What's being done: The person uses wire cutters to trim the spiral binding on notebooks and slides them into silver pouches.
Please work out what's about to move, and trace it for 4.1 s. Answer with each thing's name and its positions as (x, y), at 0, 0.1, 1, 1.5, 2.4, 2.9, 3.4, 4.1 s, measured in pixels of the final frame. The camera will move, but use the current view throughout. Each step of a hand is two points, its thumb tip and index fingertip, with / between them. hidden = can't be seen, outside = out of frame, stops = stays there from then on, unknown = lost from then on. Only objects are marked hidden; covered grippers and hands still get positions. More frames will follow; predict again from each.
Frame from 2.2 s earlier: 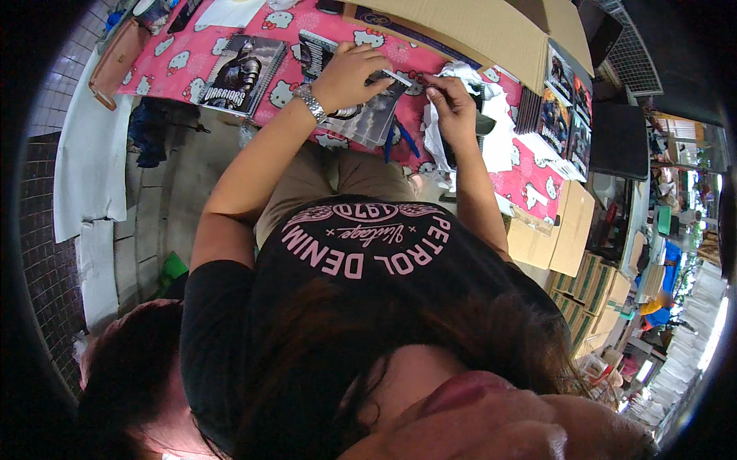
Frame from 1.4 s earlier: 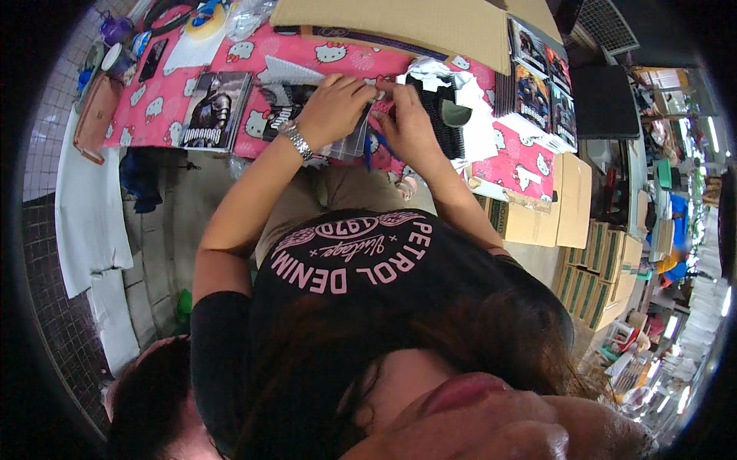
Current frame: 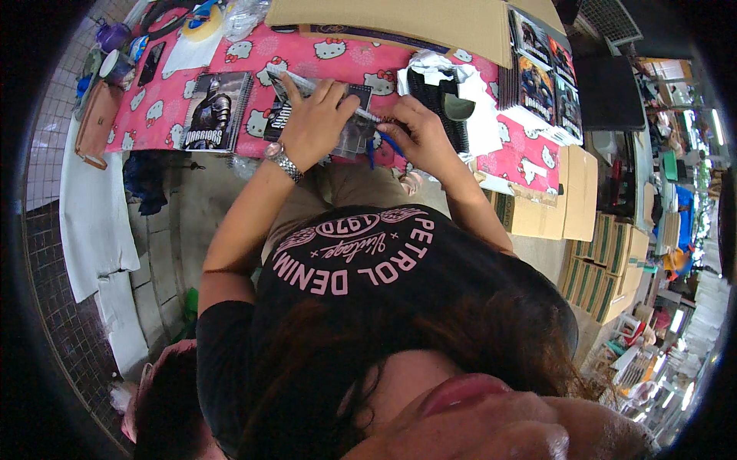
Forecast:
Warriors spiral notebook: (319, 108) (322, 108) (321, 108) (327, 106) (330, 101) (326, 99) (334, 98) (347, 117)
curved dark green pad: (457, 107) (457, 107) (388, 109) (409, 108) (366, 93) (398, 87) (427, 83) (388, 91)
left hand: (337, 115)/(348, 100) (337, 116)/(353, 105) (367, 126)/(358, 106) (367, 129)/(355, 102) (340, 111)/(332, 81) (350, 103)/(338, 82) (345, 103)/(334, 83) (349, 116)/(344, 96)
right hand: (384, 123)/(379, 111) (387, 123)/(382, 114) (405, 109)/(380, 101) (409, 111)/(382, 96) (375, 95)/(357, 84) (364, 102)/(374, 85) (361, 99)/(367, 90) (393, 94)/(373, 85)

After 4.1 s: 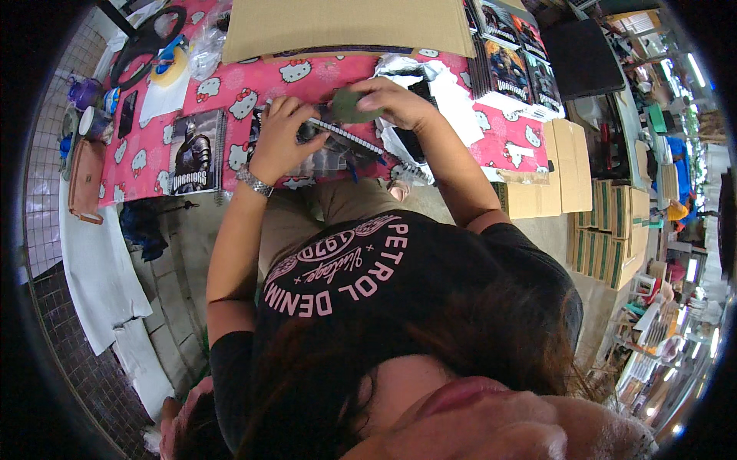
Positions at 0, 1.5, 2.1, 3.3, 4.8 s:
Warriors spiral notebook: (320, 138) (320, 128) (292, 114) (193, 139) (185, 158)
blue-handled wire cutters: (363, 162) (363, 162) (367, 143) (358, 146) (363, 161)
curved dark green pad: (351, 107) (388, 76) (424, 102) stops
left hand: (322, 137)/(313, 117) (280, 116)/(278, 105) (264, 125)/(257, 114) (169, 113)/(167, 99) (217, 118)/(206, 104)
right hand: (359, 108)/(338, 102) (379, 85)/(390, 73) (368, 153)/(375, 131) (359, 157)/(362, 132) (387, 100)/(395, 95)

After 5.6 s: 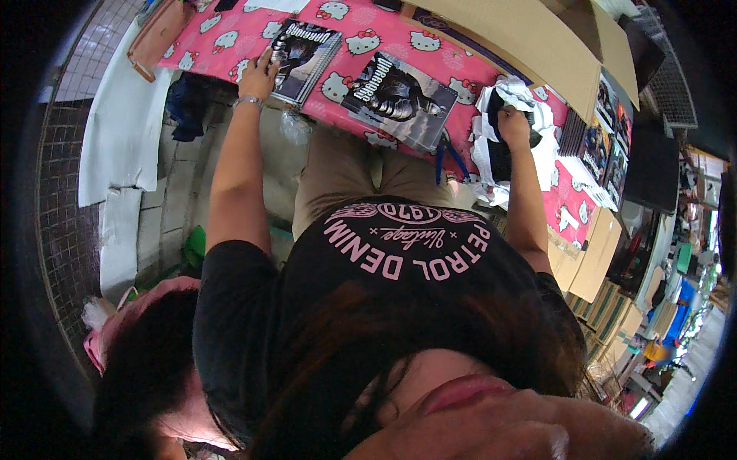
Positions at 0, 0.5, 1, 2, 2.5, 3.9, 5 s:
Warriors spiral notebook: (400, 100) (400, 100) (400, 100) (407, 92) (406, 90) (416, 101) (409, 94)
curved dark green pad: (529, 136) (529, 136) (529, 136) (529, 136) (529, 136) (530, 133) (479, 126)
left hand: (277, 64)/(270, 50) (428, 78)/(434, 70) (436, 84)/(440, 77) (459, 101)/(462, 90) (459, 102)/(470, 91) (448, 130)/(448, 110) (449, 131)/(448, 99)
right hand: (500, 110)/(505, 108) (500, 105)/(509, 108) (517, 116)/(523, 119) (476, 120)/(476, 105) (479, 120)/(481, 104) (513, 133)/(526, 130) (485, 140)/(468, 111)

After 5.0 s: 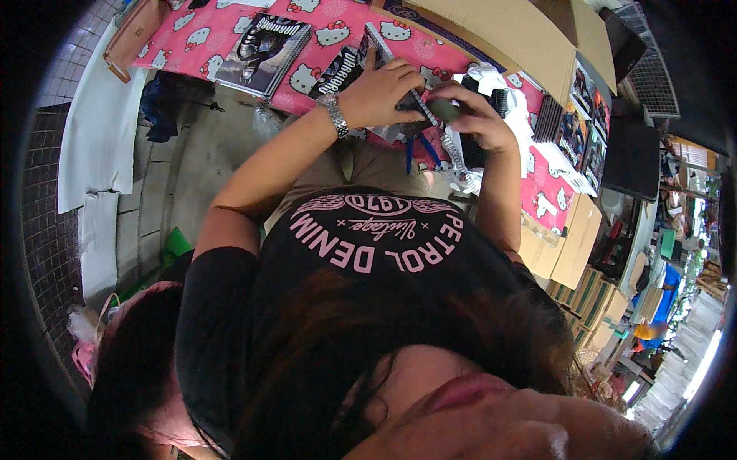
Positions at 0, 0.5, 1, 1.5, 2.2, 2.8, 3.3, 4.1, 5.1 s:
Warriors spiral notebook: (374, 83) (388, 82) (401, 83) (402, 86) (404, 82) (398, 72) (404, 75) (263, 55) (259, 56)
blue-handled wire cutters: (418, 146) (418, 146) (418, 146) (418, 146) (418, 146) (419, 139) (371, 98) (421, 138) (421, 138)
curved dark green pad: (444, 109) (436, 83) (431, 81) (414, 70) (459, 62) (502, 131) stops
left hand: (416, 119)/(415, 87) (392, 91)/(396, 62) (409, 95)/(410, 65) (403, 74)/(404, 58) (387, 55)/(383, 42) (368, 62)/(364, 54) (361, 72)/(363, 59) (223, 64)/(213, 64) (383, 60)/(389, 53)
right hand: (454, 126)/(436, 98) (455, 99)/(427, 71) (450, 95)/(429, 69) (453, 78)/(425, 51) (464, 70)/(463, 59) (420, 153)/(431, 131) (377, 116)/(385, 74) (454, 117)/(460, 110) (503, 99)/(505, 96)

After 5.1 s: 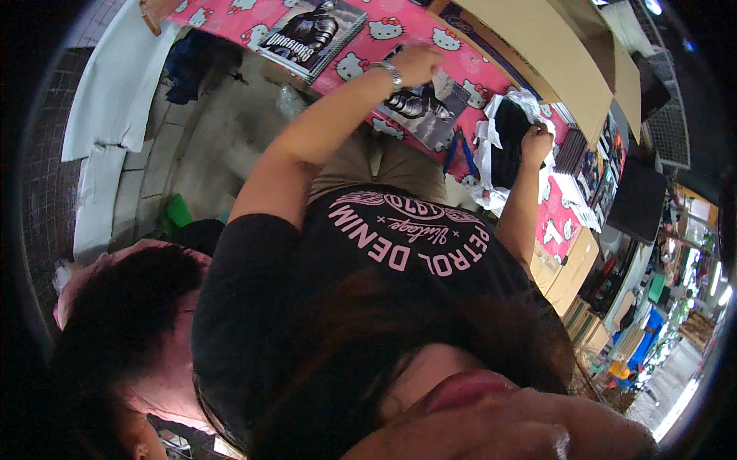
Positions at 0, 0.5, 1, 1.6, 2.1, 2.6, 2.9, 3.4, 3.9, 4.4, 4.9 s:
Warriors spiral notebook: (420, 100) (420, 100) (434, 86) (429, 89) (411, 94) (426, 83) (420, 83) (422, 88) (416, 91) (430, 85) (429, 91)
curved dark green pad: (534, 159) (534, 159) (534, 159) (534, 159) (534, 159) (528, 145) (523, 126) (488, 116) (499, 128) (472, 100) (483, 104)
left hand: (433, 66)/(439, 60) (443, 62)/(449, 58) (458, 96)/(461, 82) (460, 106)/(471, 92) (463, 115)/(477, 110) (467, 124)/(468, 112) (457, 120)/(455, 102) (456, 126)/(455, 102) (458, 129)/(459, 97) (436, 106)/(440, 76) (436, 104)/(435, 72)
right hand: (535, 128)/(536, 124) (499, 114)/(498, 106) (486, 120)/(493, 110) (476, 130)/(479, 113) (491, 116)/(497, 99) (518, 142)/(538, 149) (511, 126)/(520, 121) (498, 130)/(481, 106) (516, 137)/(496, 105) (483, 115)/(468, 88) (482, 107)/(461, 83)

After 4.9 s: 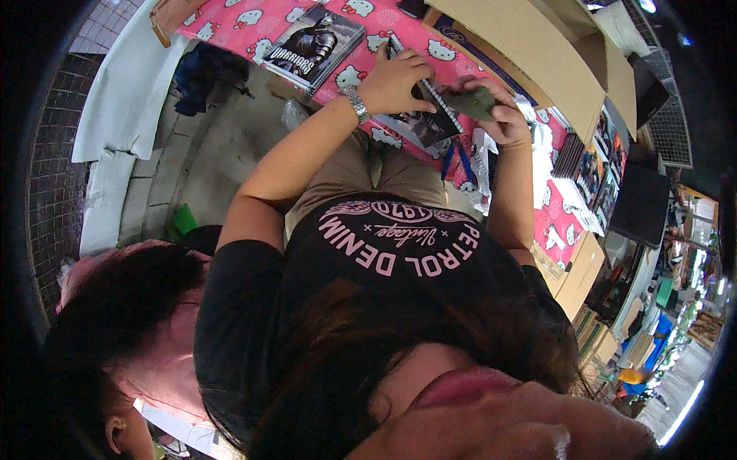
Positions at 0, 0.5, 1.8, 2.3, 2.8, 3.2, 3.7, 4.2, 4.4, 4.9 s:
Warriors spiral notebook: (417, 92) (416, 89) (434, 83) (434, 84) (433, 84) (398, 52) (321, 44) (318, 46) stops
blue-handled wire cutters: (456, 156) (456, 156) (456, 156) (470, 148) (409, 100) (437, 130) (454, 156) stops
curved dark green pad: (472, 103) (442, 77) (526, 142) (528, 157) (528, 157) (528, 157) (528, 157) (528, 157) (528, 157) hidden
left hand: (431, 109)/(429, 78) (411, 84)/(415, 64) (407, 67)/(402, 62) (407, 72)/(401, 62) (395, 76)/(401, 61) (370, 28)/(374, 13) (340, 33)/(350, 11) (307, 45)/(293, 25) (314, 45)/(295, 27) (308, 37)/(294, 22)
right hand: (473, 108)/(452, 86) (452, 92)/(435, 71) (514, 139)/(536, 135) (458, 154)/(471, 139) (408, 114)/(418, 80) (435, 130)/(435, 106) (479, 144)/(488, 136) (498, 137)/(508, 138) (500, 138)/(507, 140) (508, 138)/(513, 135)

